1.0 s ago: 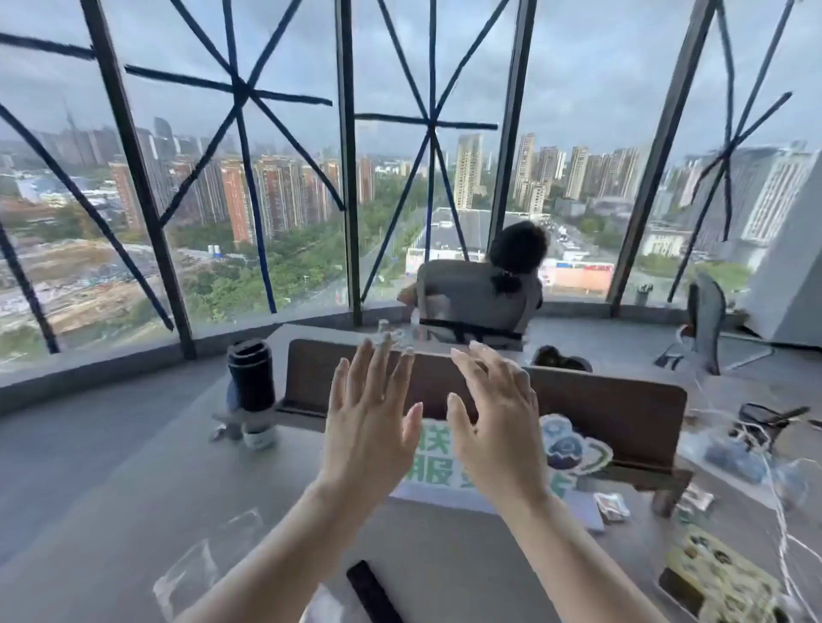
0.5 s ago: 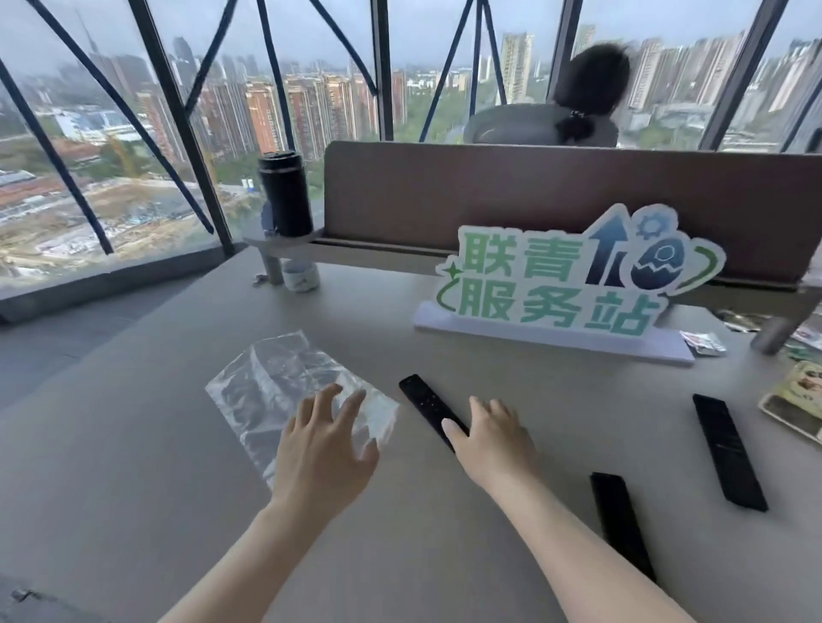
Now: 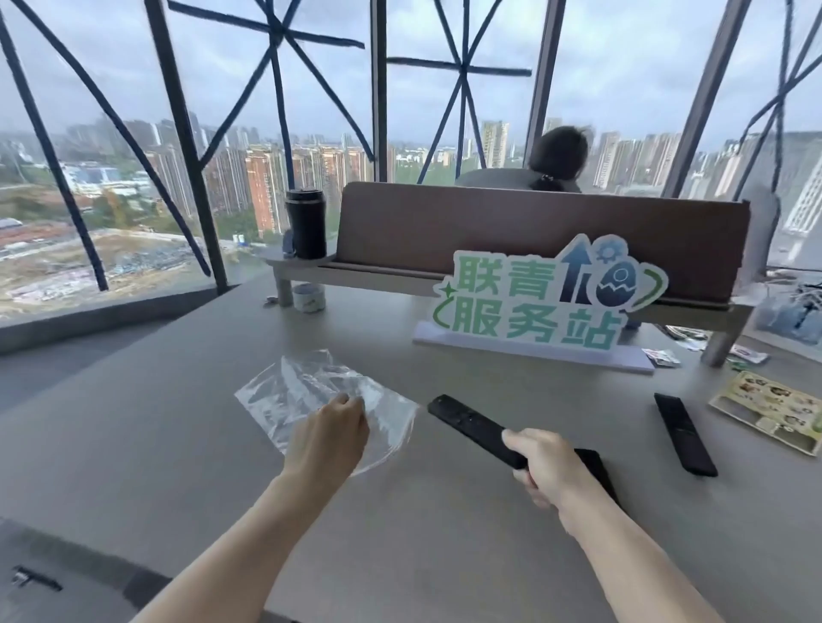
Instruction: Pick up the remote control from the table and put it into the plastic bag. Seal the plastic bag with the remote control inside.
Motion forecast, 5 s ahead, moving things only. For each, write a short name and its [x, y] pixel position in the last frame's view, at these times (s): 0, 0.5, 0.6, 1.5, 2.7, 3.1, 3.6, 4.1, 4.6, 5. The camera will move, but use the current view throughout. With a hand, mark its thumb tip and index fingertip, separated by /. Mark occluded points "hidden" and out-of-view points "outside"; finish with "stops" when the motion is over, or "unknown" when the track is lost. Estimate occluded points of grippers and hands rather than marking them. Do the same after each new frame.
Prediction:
clear plastic zip bag: [324, 409] [409, 429] [409, 429] [434, 430] [422, 436] [424, 437] [430, 441] [498, 383] [546, 445] [605, 456]
black remote control: [480, 432] [494, 484] [494, 484] [494, 484] [494, 484] hidden hidden hidden [594, 616] outside
black remote control: [598, 478] [598, 478] [598, 478] [563, 490] [513, 465] [513, 465] hidden hidden hidden hidden
black remote control: [685, 434] [685, 434] [685, 434] [685, 434] [627, 507] [516, 504] [517, 511] hidden hidden hidden
left hand: [356, 414]/[352, 426] [468, 427]/[465, 449] [467, 429]/[462, 452] [553, 418]/[558, 416] [510, 443]/[512, 455] [511, 452]/[507, 473] [459, 514]/[493, 474] [455, 312]/[460, 304] [489, 336]/[499, 307] [494, 346]/[502, 351]
right hand: [506, 437]/[522, 451] [531, 474]/[520, 488] [594, 485]/[581, 500] [581, 480]/[586, 516] [688, 507]/[698, 550] [555, 493]/[549, 523] [550, 475]/[543, 482] [627, 343]/[606, 325] [679, 306]/[666, 320] [751, 327]/[784, 369]

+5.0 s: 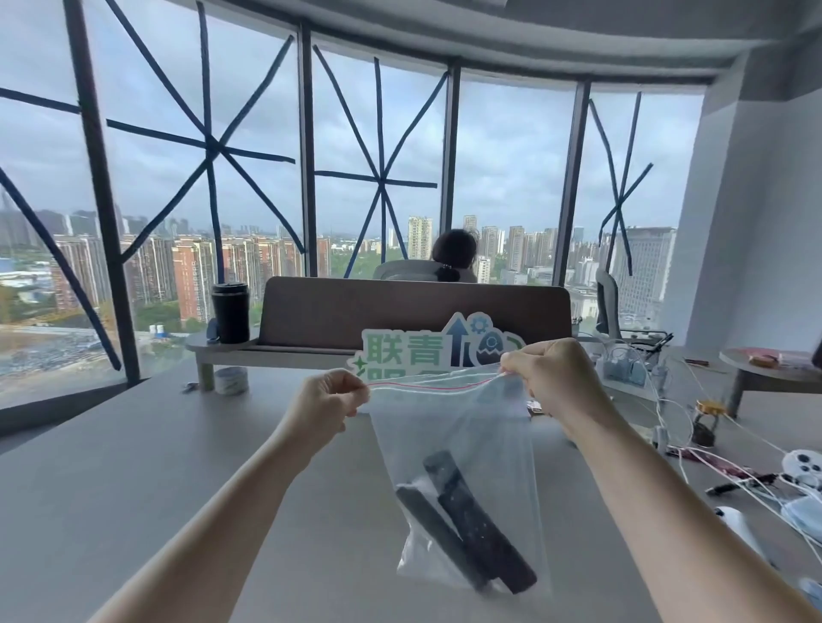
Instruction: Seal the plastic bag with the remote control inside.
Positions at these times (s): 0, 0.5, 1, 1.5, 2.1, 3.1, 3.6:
clear plastic zip bag: [460, 475] [480, 475] [477, 474] [448, 471] [405, 462] [269, 382] [263, 444]
left hand: [364, 394]/[368, 397] [417, 368]/[427, 376] [424, 369]/[428, 380] [380, 369]/[385, 377] [329, 372]/[342, 369] [207, 371]/[211, 369] [170, 509]/[186, 493]
right hand: [507, 365]/[528, 389] [437, 368]/[442, 373] [441, 368]/[444, 378] [463, 378]/[467, 394] [485, 387]/[497, 404] [311, 373]/[312, 386] [367, 403]/[352, 407]

